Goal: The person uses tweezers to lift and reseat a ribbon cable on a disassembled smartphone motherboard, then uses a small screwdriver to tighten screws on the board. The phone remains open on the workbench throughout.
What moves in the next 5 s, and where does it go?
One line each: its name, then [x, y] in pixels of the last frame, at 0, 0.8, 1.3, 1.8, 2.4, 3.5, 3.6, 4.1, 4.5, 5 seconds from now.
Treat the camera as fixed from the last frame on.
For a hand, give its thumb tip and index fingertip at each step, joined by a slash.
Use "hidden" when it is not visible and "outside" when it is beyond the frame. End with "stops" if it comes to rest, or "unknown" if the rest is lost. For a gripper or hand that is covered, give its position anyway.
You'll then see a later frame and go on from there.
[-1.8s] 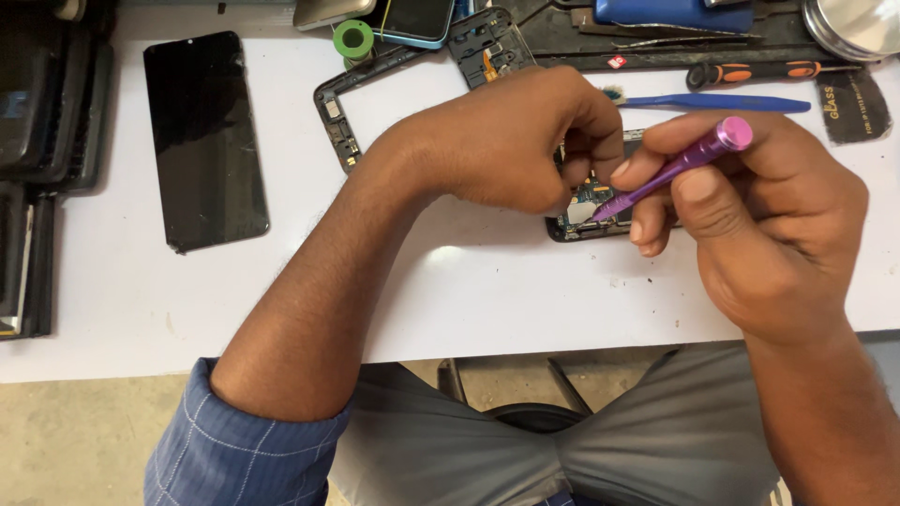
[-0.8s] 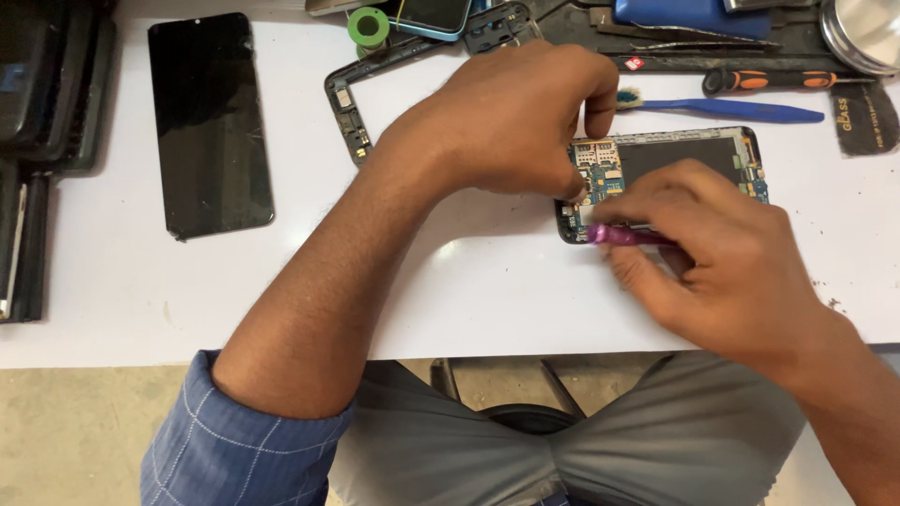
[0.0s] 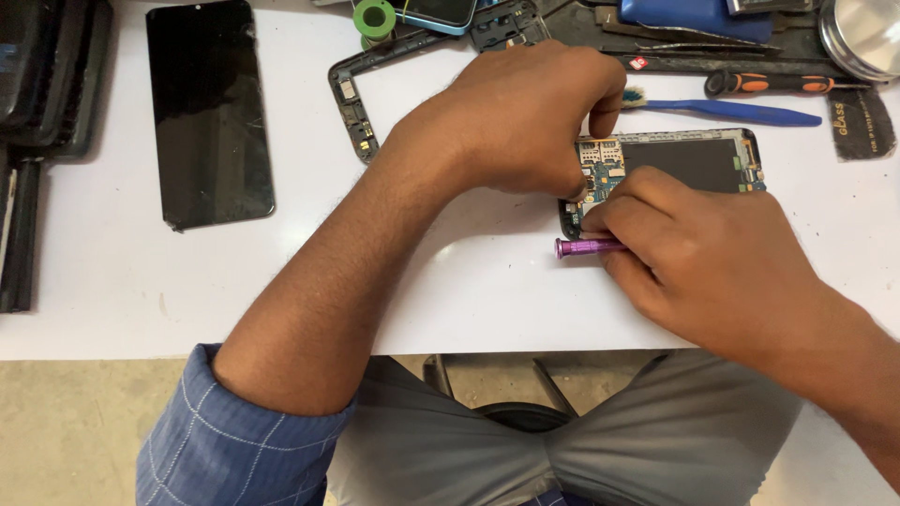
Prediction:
purple precision screwdriver: [612, 246] [743, 125] [859, 30] [824, 65] [785, 49] [679, 4] outside [619, 51] [611, 55] [612, 57]
left hand: [569, 182]/[588, 126] [572, 164]/[600, 108] [583, 88]/[605, 42] [578, 84]/[597, 41] outside outside outside outside outside outside
right hand: [607, 251]/[604, 229] [708, 143]/[702, 155] [799, 30]/[813, 52] [777, 63]/[804, 68] [739, 56]/[759, 55] [649, 12]/[680, 12] outside [603, 62]/[599, 32] [597, 67]/[592, 42] [600, 66]/[598, 44]

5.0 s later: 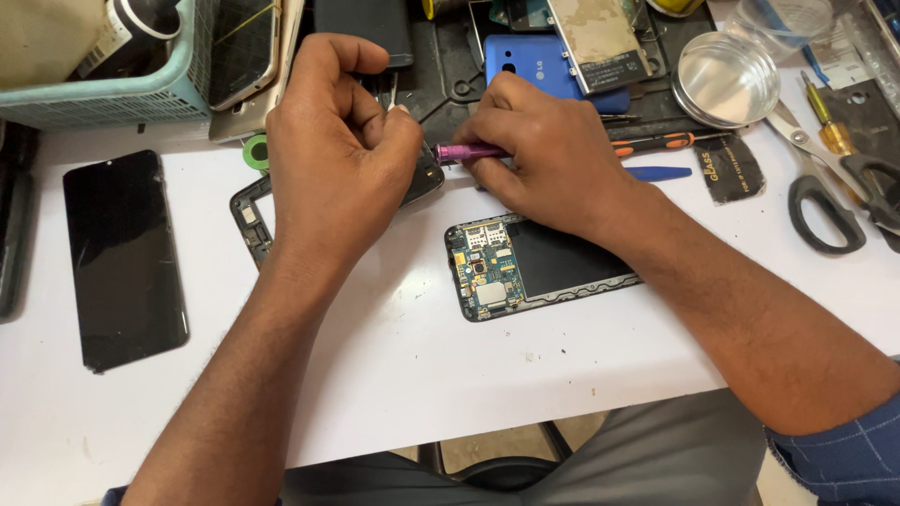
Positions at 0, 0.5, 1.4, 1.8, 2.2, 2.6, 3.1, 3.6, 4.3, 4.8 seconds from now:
purple precision screwdriver: [482, 152] [487, 152] [524, 115] [599, 47] [765, 18] [734, 23] [602, 67] [557, 166] [533, 211] [533, 212]
left hand: [391, 115]/[377, 66] [392, 116]/[378, 69] [393, 115]/[380, 70] [394, 115]/[382, 69] [401, 118]/[385, 72] [399, 119]/[385, 73] [409, 117]/[395, 73] [457, 275]/[449, 229] [443, 283]/[441, 225] [441, 280]/[441, 223]
right hand: [474, 160]/[467, 143] [479, 160]/[473, 145] [502, 130]/[516, 117] [593, 57]/[606, 60] [730, 40]/[741, 28] [707, 47]/[714, 23] [583, 84]/[593, 90] [531, 198]/[525, 176] [524, 246]/[503, 220] [523, 247]/[508, 216]

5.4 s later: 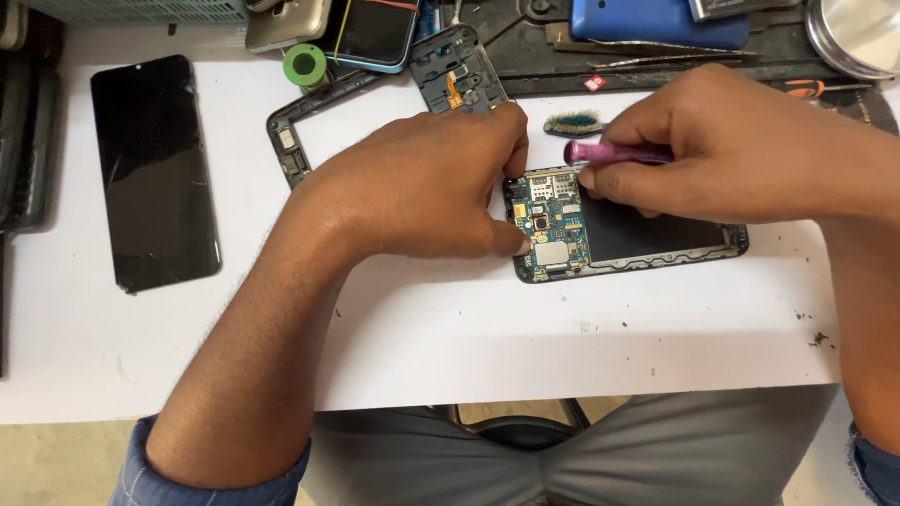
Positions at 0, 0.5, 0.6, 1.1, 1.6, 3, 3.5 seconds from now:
purple precision screwdriver: [631, 155] [634, 188] [626, 211] [616, 216] [623, 219] [727, 214] [717, 222]
left hand: [506, 247]/[500, 171] [508, 248]/[500, 171] [513, 252]/[497, 172] [521, 255]/[500, 174] [523, 257]/[500, 175] [536, 255]/[499, 178] [536, 258]/[499, 178]
right hand: [595, 190]/[615, 186] [591, 238]/[593, 232] [594, 254]/[596, 252] [590, 258]/[595, 253] [609, 252]/[588, 257] [735, 201]/[687, 216] [719, 212]/[679, 223]

